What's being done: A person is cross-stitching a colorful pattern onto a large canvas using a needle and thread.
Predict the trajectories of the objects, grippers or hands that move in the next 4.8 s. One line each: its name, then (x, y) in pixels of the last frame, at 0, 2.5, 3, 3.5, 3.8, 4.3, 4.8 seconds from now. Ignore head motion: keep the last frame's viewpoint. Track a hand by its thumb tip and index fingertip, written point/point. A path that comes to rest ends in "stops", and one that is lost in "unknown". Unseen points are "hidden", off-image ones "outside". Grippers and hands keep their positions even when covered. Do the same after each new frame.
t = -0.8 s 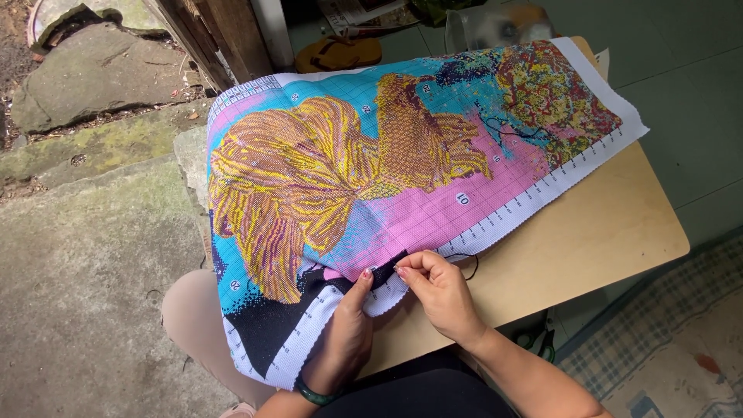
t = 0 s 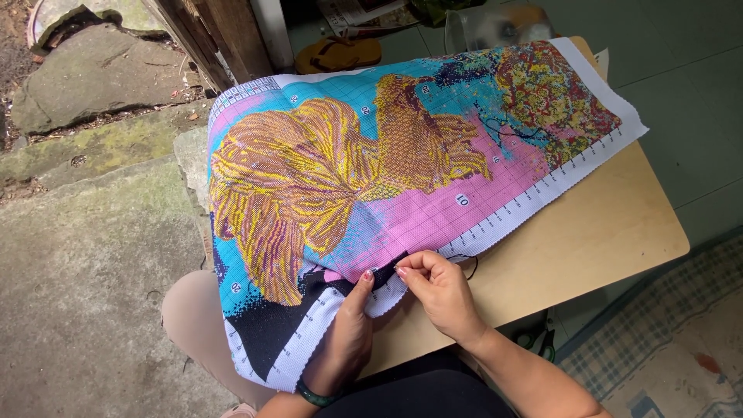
cross-stitch canvas with goldfish pattern: (389, 173) (392, 168) (381, 181) (384, 178) (381, 177) (385, 177) (371, 179)
needle with black thread: (397, 269) hidden (531, 259) (484, 249) (481, 251) (478, 250) (477, 255)
left hand: (371, 271)/(384, 263) (334, 281)/(338, 261) (263, 389)/(231, 392) outside (340, 285)/(331, 252) (330, 310)/(321, 267) (245, 321)/(230, 287)

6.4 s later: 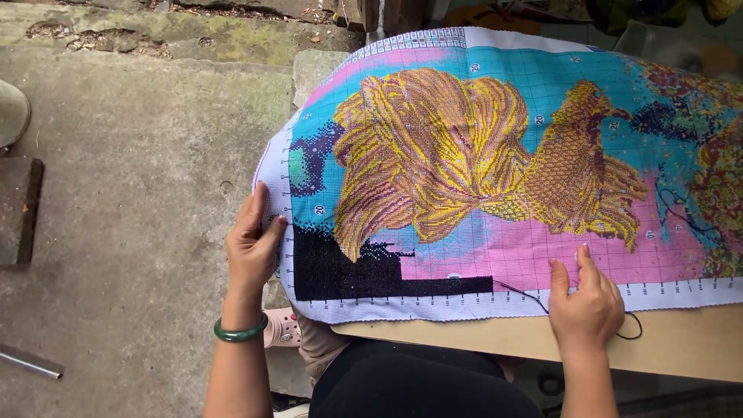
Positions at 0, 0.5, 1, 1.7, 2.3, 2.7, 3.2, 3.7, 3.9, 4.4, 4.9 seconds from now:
left hand: (282, 220)/(260, 187) (281, 220)/(259, 186) (362, 267)/(349, 229) (403, 314)/(418, 293) (450, 331)/(473, 286) (426, 315)/(438, 261) (384, 276)/(374, 226) (345, 232)/(326, 193) (324, 218)/(307, 181) (253, 228)/(231, 190) (400, 335)/(407, 352)

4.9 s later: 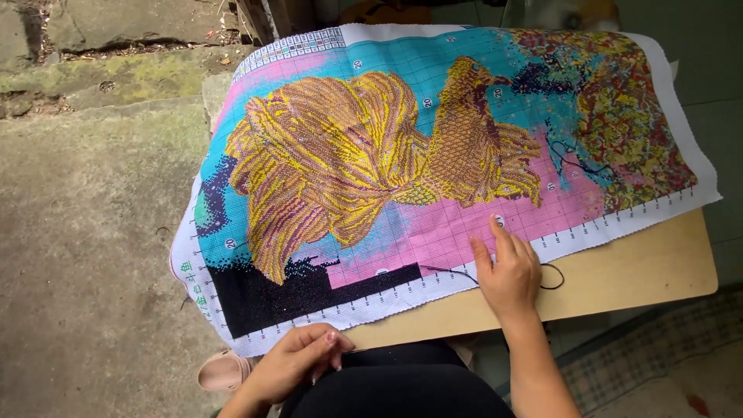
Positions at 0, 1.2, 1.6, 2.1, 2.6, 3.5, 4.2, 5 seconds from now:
needle with black thread: (509, 274) (470, 278) (448, 280) (417, 281) (418, 292) (408, 276) (406, 274) (409, 264)
left hand: (338, 341)/(351, 355) (390, 269)/(392, 278) (393, 258)/(394, 256) (399, 262)/(397, 268) (403, 265)/(405, 268) (404, 262)/(410, 279) (401, 259)/(406, 266) (399, 254)/(418, 265)
right hand: (469, 245)/(489, 221) (424, 294)/(428, 293) (426, 301)/(428, 286) (408, 288)/(411, 290) (435, 293)/(432, 289) (412, 276)/(413, 271) (411, 274)/(412, 276) (417, 260)/(430, 233)

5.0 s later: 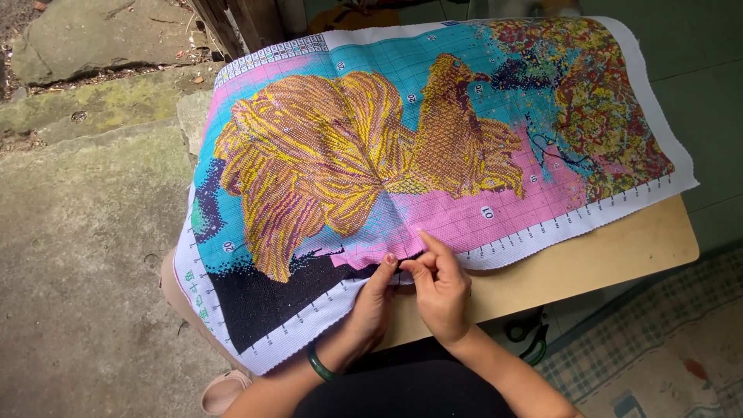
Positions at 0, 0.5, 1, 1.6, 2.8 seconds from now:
needle with black thread: (403, 265) (555, 288) (574, 277) (409, 267) (410, 267)
left hand: (393, 255)/(412, 266) (396, 258)/(399, 251) (393, 257)/(397, 246) (397, 256)/(403, 256) (397, 256)/(397, 253)
right hand: (411, 261)/(422, 233) (677, 299)/(673, 311) outside/(710, 299) (410, 271)/(408, 267) (411, 265)/(410, 270)

